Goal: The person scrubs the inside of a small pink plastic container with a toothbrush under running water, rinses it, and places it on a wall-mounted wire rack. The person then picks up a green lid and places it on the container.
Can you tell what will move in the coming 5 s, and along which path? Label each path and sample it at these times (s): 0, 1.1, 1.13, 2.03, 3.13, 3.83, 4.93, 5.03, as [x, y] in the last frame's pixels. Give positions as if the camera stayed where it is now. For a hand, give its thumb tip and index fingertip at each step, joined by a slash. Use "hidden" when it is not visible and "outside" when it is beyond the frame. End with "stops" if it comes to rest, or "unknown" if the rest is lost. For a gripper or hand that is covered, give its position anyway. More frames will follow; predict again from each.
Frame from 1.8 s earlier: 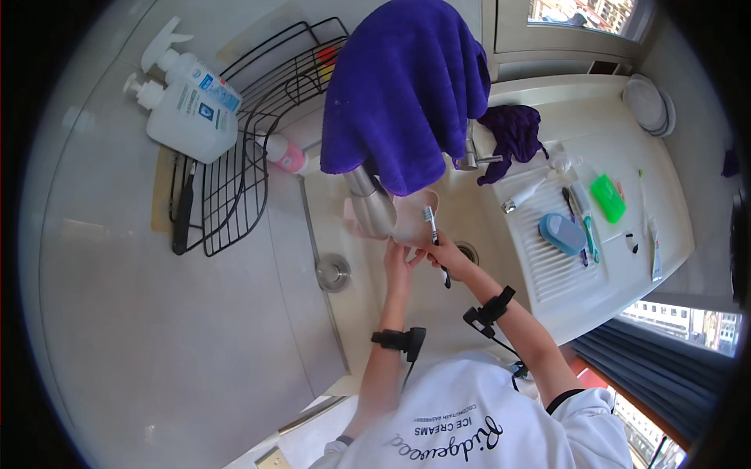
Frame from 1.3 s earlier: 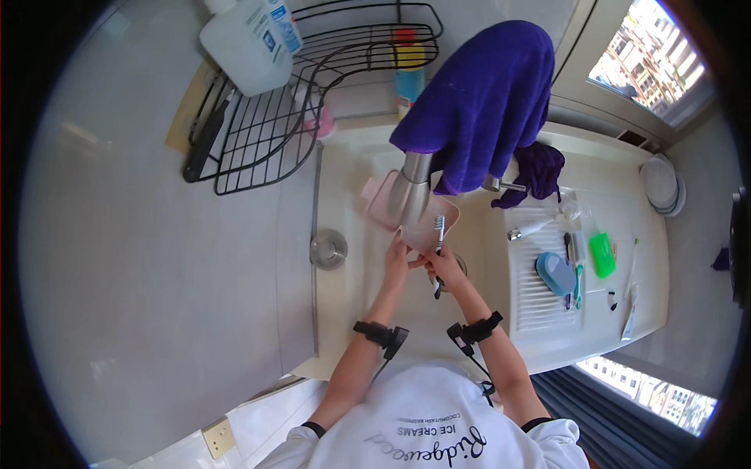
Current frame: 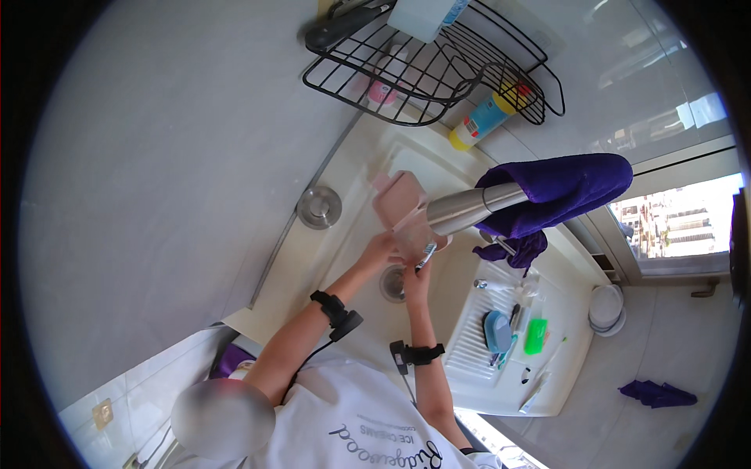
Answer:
pink hinged plastic container: [407, 216] [398, 218] [399, 219] [399, 220] [402, 233] [403, 219] [378, 264] [376, 263]
black and white toothbrush: [418, 267] [411, 263] [412, 264] [413, 261] [426, 273] [420, 268] [432, 257] [420, 257]
left hand: [397, 237]/[406, 235] [397, 240]/[399, 243] [398, 241]/[400, 245] [398, 245]/[400, 251] [396, 241]/[397, 237] [395, 243]/[389, 242] [373, 249]/[366, 245] [369, 253]/[362, 251]
right hand: [410, 257]/[419, 245] [408, 262]/[416, 252] [408, 262]/[416, 253] [407, 259]/[414, 253] [419, 264]/[421, 263] [413, 258]/[417, 256] [419, 247]/[422, 236] [408, 245]/[409, 234]

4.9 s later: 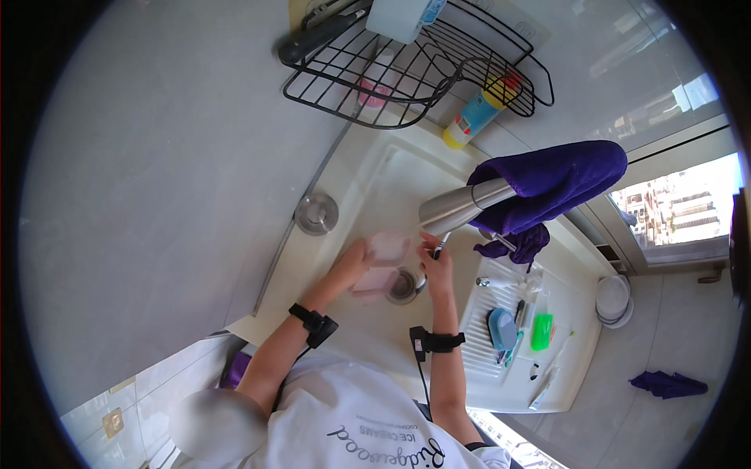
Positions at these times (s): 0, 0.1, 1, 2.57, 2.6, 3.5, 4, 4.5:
pink hinged plastic container: [380, 266] [378, 266] [382, 238] [387, 225] [387, 225] [379, 237] [376, 229] [384, 242]
black and white toothbrush: [433, 257] [421, 257] [409, 247] [412, 264] [411, 264] [401, 262] [388, 266] [423, 263]
left hand: [374, 252]/[367, 248] [371, 256]/[363, 254] [369, 240]/[367, 232] [365, 223]/[369, 220] [366, 223]/[369, 219] [363, 225]/[361, 221] [359, 220]/[354, 215] [376, 222]/[367, 223]
right hand: [419, 247]/[422, 236] [409, 246]/[409, 235] [400, 230]/[394, 220] [404, 266]/[400, 244] [402, 267]/[398, 245] [392, 269]/[390, 251] [384, 269]/[383, 249] [414, 267]/[408, 241]

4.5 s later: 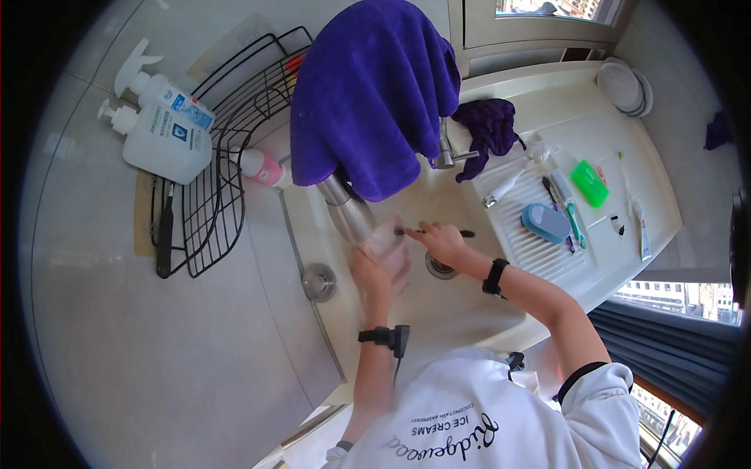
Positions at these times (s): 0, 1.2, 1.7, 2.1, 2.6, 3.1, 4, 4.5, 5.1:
pink hinged plastic container: [388, 250] [393, 252] [396, 252] [394, 235] [397, 235] [389, 245] [380, 227] stops
black and white toothbrush: [434, 233] [414, 261] [437, 251] [430, 248] [451, 249] [424, 208] [428, 245] [417, 259] [417, 264]
left hand: [366, 244]/[365, 249] [365, 238]/[365, 245] [364, 243]/[368, 246] [350, 244]/[365, 234] [347, 254]/[367, 241] [349, 258]/[374, 244] [363, 239]/[369, 224] [368, 234]/[371, 220] [369, 242]/[370, 231]
right hand: [432, 243]/[406, 230] [408, 267]/[393, 254] [427, 256]/[412, 241] [420, 255]/[423, 237] [428, 230]/[430, 228] [413, 216]/[414, 203] [428, 252]/[398, 241] [419, 271]/[393, 253] [421, 271]/[395, 260]

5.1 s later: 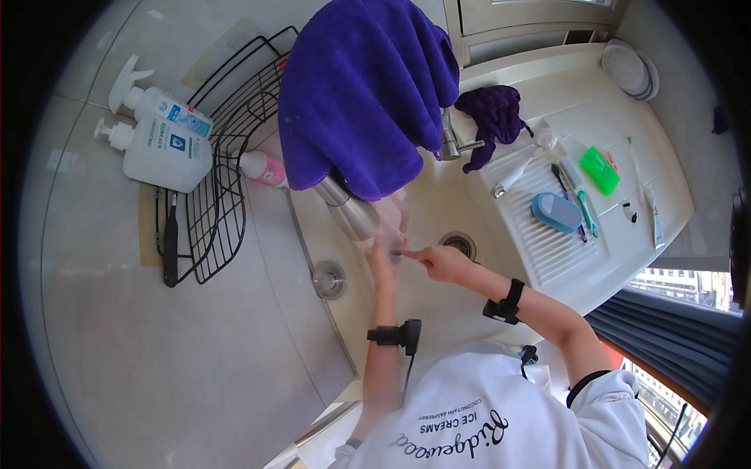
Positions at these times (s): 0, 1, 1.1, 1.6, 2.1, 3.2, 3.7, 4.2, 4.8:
pink hinged plastic container: [391, 226] [392, 228] [390, 228] [395, 224] [385, 226] [413, 213] [415, 237] [410, 239] [403, 242]
black and white toothbrush: [426, 258] [434, 238] [435, 247] [443, 243] [430, 272] [438, 245] [450, 269] [441, 272] [429, 275]
left hand: [376, 238]/[378, 227] [372, 241]/[379, 229] [371, 238]/[376, 227] [381, 237]/[381, 227] [370, 238]/[372, 228] [374, 221]/[374, 212] [407, 233]/[397, 211] [383, 224]/[382, 218] [399, 252]/[386, 234]
right hand: [431, 266]/[403, 255] [431, 245]/[404, 239] [435, 252]/[407, 244] [437, 251]/[410, 241] [421, 268]/[402, 257] [421, 234]/[423, 236] [420, 248]/[423, 267] [411, 255]/[414, 272] [397, 255]/[405, 267]

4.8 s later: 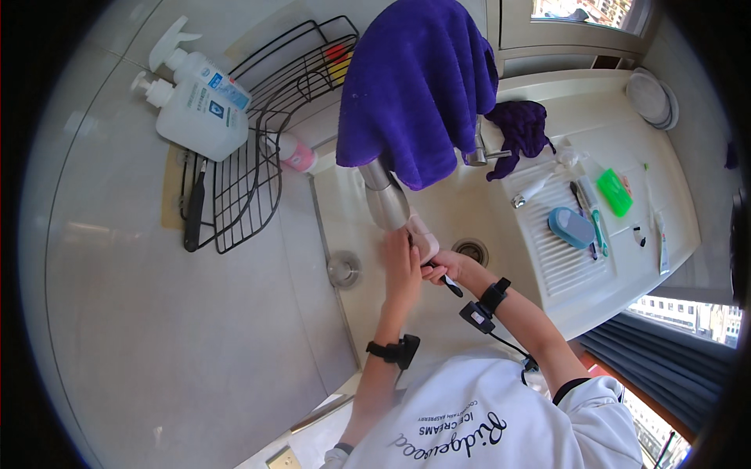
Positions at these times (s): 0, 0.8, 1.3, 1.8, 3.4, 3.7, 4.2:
pink hinged plastic container: [421, 240] [420, 246] [421, 243] [419, 247] [415, 219] [400, 237] [389, 244]
black and white toothbrush: [442, 276] [444, 278] [446, 275] [442, 280] [434, 244] [432, 237] [432, 248]
left hand: [417, 249]/[405, 231] [400, 240]/[397, 235] [404, 237]/[402, 237] [404, 244]/[402, 243] [395, 244]/[396, 234] [384, 249]/[388, 239] [372, 243]/[374, 240]
right hand: [413, 254]/[420, 266] [413, 257]/[419, 270] [415, 254]/[417, 269] [413, 259]/[421, 269] [423, 242]/[425, 223] [423, 242]/[423, 224] [419, 241]/[414, 228]

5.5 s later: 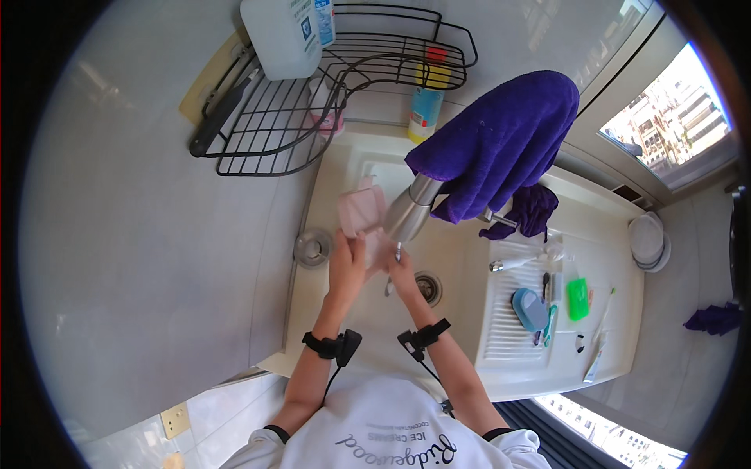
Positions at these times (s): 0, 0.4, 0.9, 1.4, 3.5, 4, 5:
black and white toothbrush: [395, 264] [399, 263] [403, 268] [402, 270] [408, 252] stops
left hand: [362, 235]/[354, 236] [368, 238]/[358, 239] [365, 237]/[359, 240] [360, 235]/[357, 239] [353, 230]/[349, 233] [354, 229]/[350, 235] [349, 217]/[348, 224]

